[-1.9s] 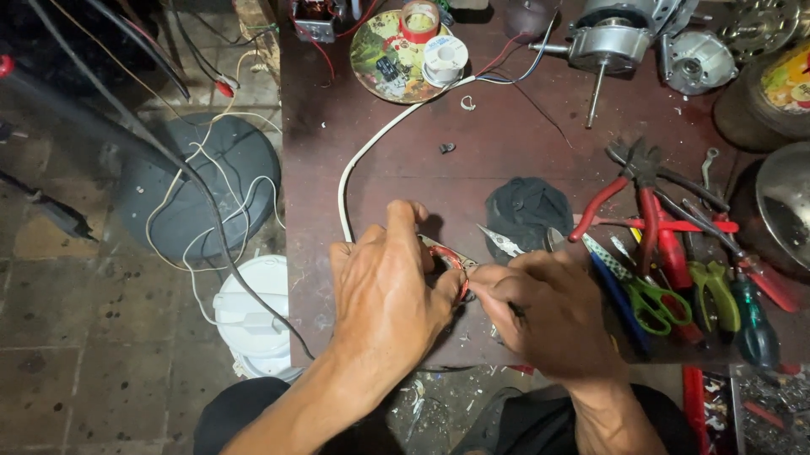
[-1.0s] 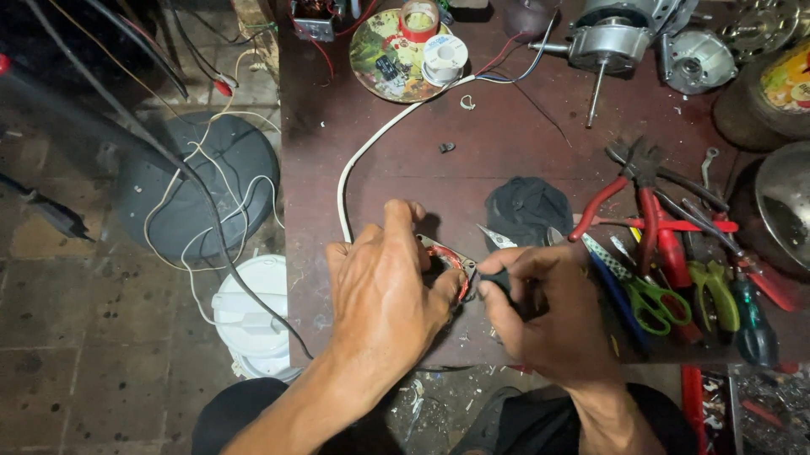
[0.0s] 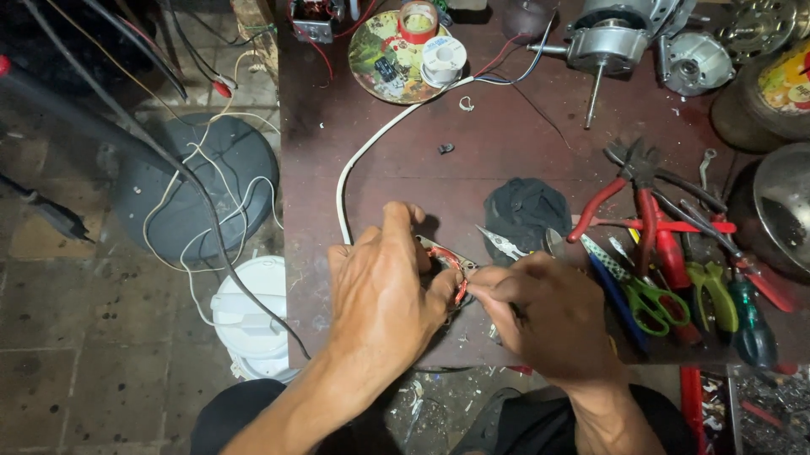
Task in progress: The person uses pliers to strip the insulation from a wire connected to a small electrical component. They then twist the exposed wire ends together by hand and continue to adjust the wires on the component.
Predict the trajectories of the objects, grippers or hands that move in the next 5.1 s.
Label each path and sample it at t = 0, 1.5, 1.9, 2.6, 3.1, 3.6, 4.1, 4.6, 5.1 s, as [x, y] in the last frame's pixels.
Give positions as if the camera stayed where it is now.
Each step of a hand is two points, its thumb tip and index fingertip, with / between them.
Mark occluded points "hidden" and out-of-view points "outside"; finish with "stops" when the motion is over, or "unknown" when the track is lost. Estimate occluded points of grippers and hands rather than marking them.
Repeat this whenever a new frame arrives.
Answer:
right hand: [475, 282]/[479, 288] [496, 282]/[481, 286] [466, 290]/[476, 278] [470, 283]/[473, 305] [481, 288]/[482, 271] [492, 292]/[503, 275] [479, 290]/[493, 276] [478, 290]/[483, 272] [471, 287]/[472, 267]

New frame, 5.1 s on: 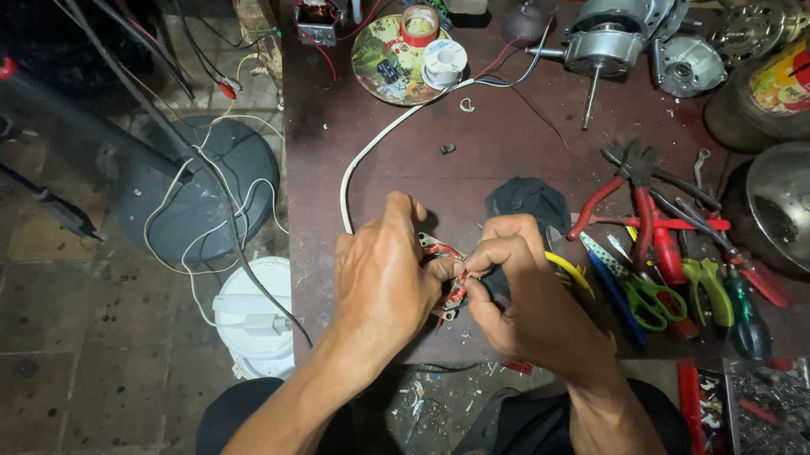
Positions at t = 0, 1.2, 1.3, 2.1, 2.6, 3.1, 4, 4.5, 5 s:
small dark piece of sandpaper: [495, 286] [496, 288] [499, 291] [507, 280] [512, 273] hidden hidden hidden hidden
right hand: [474, 282]/[476, 262] [481, 290]/[473, 272] [481, 287]/[476, 275] [478, 277]/[468, 294] [515, 285]/[489, 280] [499, 267]/[477, 270] [482, 280]/[481, 296] [494, 275]/[489, 280] [491, 284]/[479, 274]

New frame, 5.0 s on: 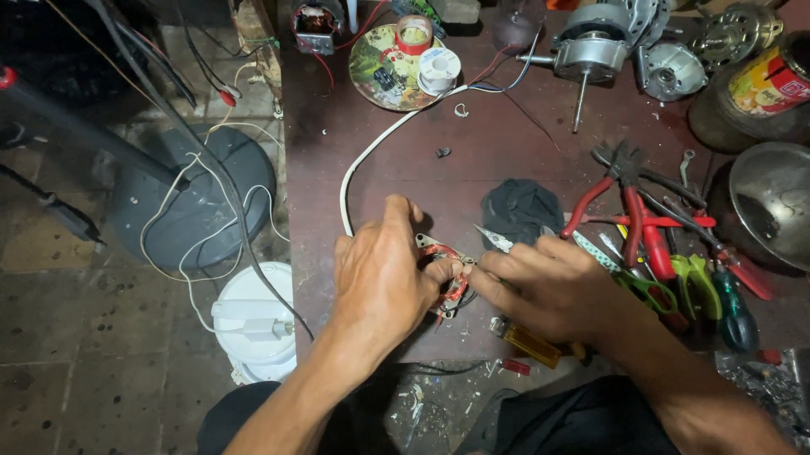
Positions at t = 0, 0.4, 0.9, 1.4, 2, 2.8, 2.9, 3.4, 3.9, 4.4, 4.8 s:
small dark piece of sandpaper: hidden hidden [488, 275] [488, 273] [489, 271] [489, 282] [489, 284] [494, 284] stops
right hand: [489, 280]/[477, 270] [479, 272]/[484, 287] [484, 293]/[481, 270] [483, 272]/[486, 283] [489, 283]/[483, 265] [483, 280]/[474, 287] [488, 269]/[473, 284] [482, 272]/[484, 277] [485, 277]/[485, 276] [489, 279]/[484, 271] [481, 276]/[480, 277]

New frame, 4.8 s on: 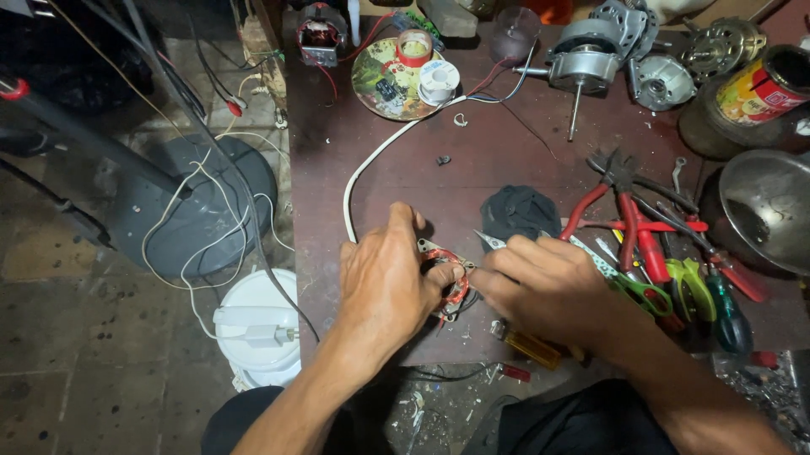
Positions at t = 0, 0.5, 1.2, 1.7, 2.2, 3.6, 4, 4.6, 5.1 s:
small dark piece of sandpaper: [499, 287] [494, 288] [502, 282] [516, 279] hidden hidden hidden hidden hidden
left hand: [455, 270]/[421, 231] [456, 269]/[419, 231] [409, 230]/[392, 209] [394, 261]/[370, 242] [396, 261]/[373, 240] [408, 263]/[393, 249] [429, 270]/[422, 257] unknown
right hand: [481, 278]/[480, 279] [480, 281]/[491, 284] [497, 269]/[487, 252] [490, 274]/[483, 271] [484, 269]/[482, 262] [497, 269]/[498, 276] [496, 276]/[502, 281] [496, 263]/[495, 265] [492, 254]/[489, 261]

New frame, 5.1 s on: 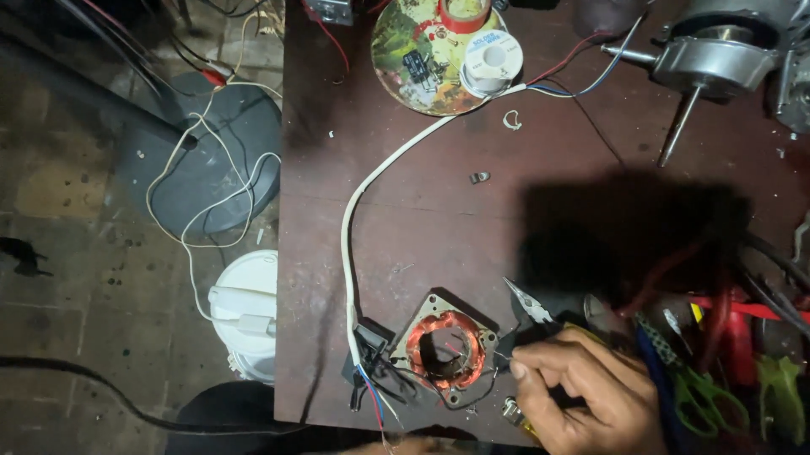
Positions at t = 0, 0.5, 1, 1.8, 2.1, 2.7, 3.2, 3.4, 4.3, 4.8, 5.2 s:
right hand: [523, 356]/[517, 364] [525, 348]/[520, 351] [524, 364]/[521, 365] [524, 372]/[518, 370] [525, 366]/[522, 368] [524, 363]/[518, 366] [525, 368]/[520, 374] [528, 364]/[521, 370] [519, 361]/[515, 351] [511, 363]/[511, 351] [500, 369]/[500, 361]

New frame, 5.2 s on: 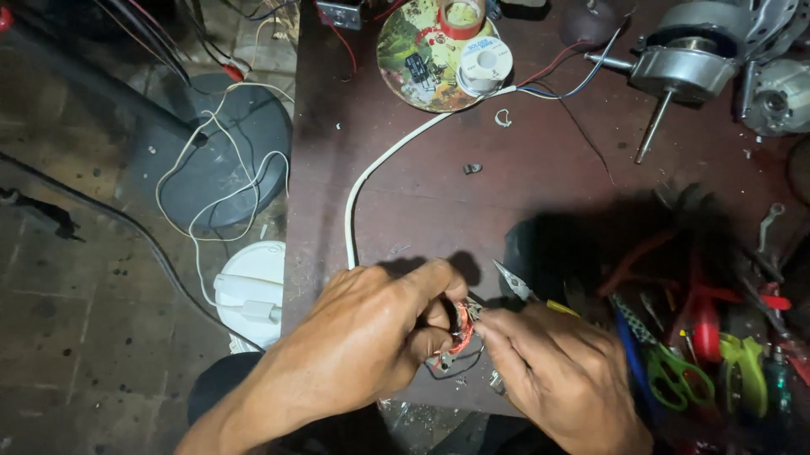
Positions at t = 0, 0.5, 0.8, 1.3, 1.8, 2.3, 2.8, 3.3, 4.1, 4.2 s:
small motor stator with copper windings: [444, 322] [423, 330] [429, 336] [441, 343] [434, 333] [439, 326] [445, 331] [444, 334] [449, 326] [450, 327]
left hand: [424, 334]/[462, 294] [410, 302]/[424, 270] [413, 313]/[431, 289] [432, 320]/[451, 287] [414, 312]/[433, 286] [425, 341]/[424, 284] [430, 334]/[421, 276] [430, 349]/[439, 284] [427, 324]/[436, 283] [430, 326]/[436, 291]
right hand: [485, 327]/[486, 319] [457, 341]/[456, 343] [469, 343]/[465, 332] [477, 331]/[466, 343] [441, 355]/[442, 357] [439, 369]/[439, 361] [470, 359]/[468, 330] [476, 346]/[467, 329] [505, 338]/[506, 322] [513, 339]/[511, 324]

